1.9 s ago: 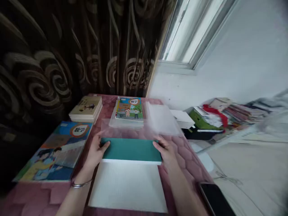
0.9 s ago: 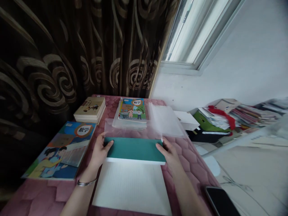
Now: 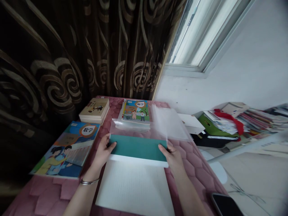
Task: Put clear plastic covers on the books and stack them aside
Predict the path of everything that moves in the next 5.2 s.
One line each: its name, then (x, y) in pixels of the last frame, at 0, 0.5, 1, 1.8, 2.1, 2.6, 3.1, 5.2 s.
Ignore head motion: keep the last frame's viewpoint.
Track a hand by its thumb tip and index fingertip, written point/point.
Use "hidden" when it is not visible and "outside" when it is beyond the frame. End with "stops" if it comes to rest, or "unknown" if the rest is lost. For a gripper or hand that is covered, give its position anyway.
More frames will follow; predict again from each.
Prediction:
teal paperback book: (136, 170) (136, 169) (136, 169) (137, 167) (136, 167) (137, 166) (137, 165) (136, 163)

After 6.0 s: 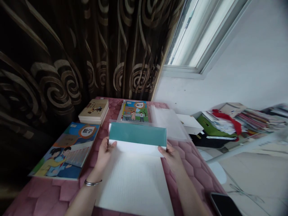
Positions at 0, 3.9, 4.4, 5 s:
teal paperback book: (135, 163) (135, 164) (136, 167) (134, 181)
clear plastic book cover: (137, 132) (136, 129) (135, 132) (134, 144)
left hand: (117, 142)/(113, 140) (104, 172)/(100, 168) unknown
right hand: (158, 147)/(156, 145) (154, 140)/(152, 139) (153, 141)/(152, 139) (155, 155)/(154, 150)

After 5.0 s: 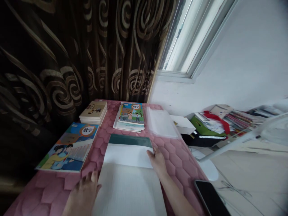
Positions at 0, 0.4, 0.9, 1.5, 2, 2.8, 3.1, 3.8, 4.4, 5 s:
left hand: (95, 180)/(97, 174) (130, 156)/(128, 145) (129, 157)/(128, 147) (129, 157)/(127, 147) (130, 142)/(130, 135) (117, 141)/(114, 134) (110, 152)/(109, 143) (109, 154)/(109, 147) stops
right hand: (149, 151)/(148, 146) (149, 151)/(149, 145) (148, 151)/(148, 148) (130, 142)/(136, 136) (137, 143)/(143, 137) (138, 142)/(145, 137) (138, 142)/(145, 138) (109, 137)/(117, 136) (108, 142)/(117, 140) (120, 143)/(124, 144)

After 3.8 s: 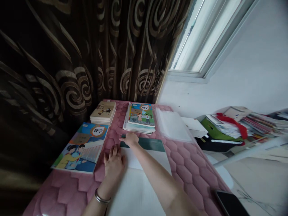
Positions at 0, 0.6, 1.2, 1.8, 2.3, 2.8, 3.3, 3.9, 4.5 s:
left hand: (121, 156)/(120, 148) (121, 156)/(121, 148) (121, 157)/(120, 148) (161, 163)/(157, 152) unknown
right hand: (120, 138)/(127, 137) (119, 143)/(127, 141) (131, 145)/(135, 146) (159, 151)/(161, 155) (159, 140)/(164, 144) (162, 148)/(166, 151) (159, 142)/(163, 146) (158, 139)/(162, 142) (137, 135)/(142, 137)

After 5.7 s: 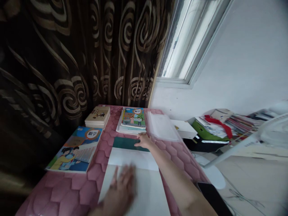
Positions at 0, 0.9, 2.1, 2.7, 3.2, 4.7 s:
teal paperback book: (133, 172) (140, 169) (129, 164) (124, 164) stops
clear plastic book cover: (132, 145) (161, 153) (143, 160) (124, 164) stops
left hand: (130, 183)/(134, 174) (110, 174)/(117, 172) (106, 161)/(114, 157) (108, 159)/(109, 156) (108, 162)/(109, 160) unknown
right hand: (135, 145)/(137, 139) (161, 151)/(169, 154) (145, 157)/(137, 155) (119, 182)/(118, 164) (112, 146)/(111, 141) (135, 159)/(136, 150)

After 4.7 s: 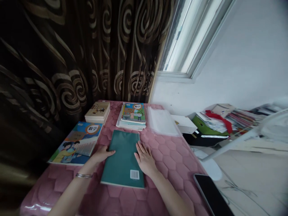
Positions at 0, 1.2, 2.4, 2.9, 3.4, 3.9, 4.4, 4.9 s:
teal paperback book: (124, 157) (134, 130) (141, 137) (133, 152) stops
clear plastic book cover: (124, 157) (134, 130) (141, 137) (133, 152) stops
right hand: (135, 153)/(136, 144) (136, 136)/(139, 130) (156, 140)/(154, 138) (146, 144)/(145, 147) (147, 144)/(148, 140) (144, 147)/(144, 141) (144, 160)/(142, 150) (138, 150)/(136, 140)

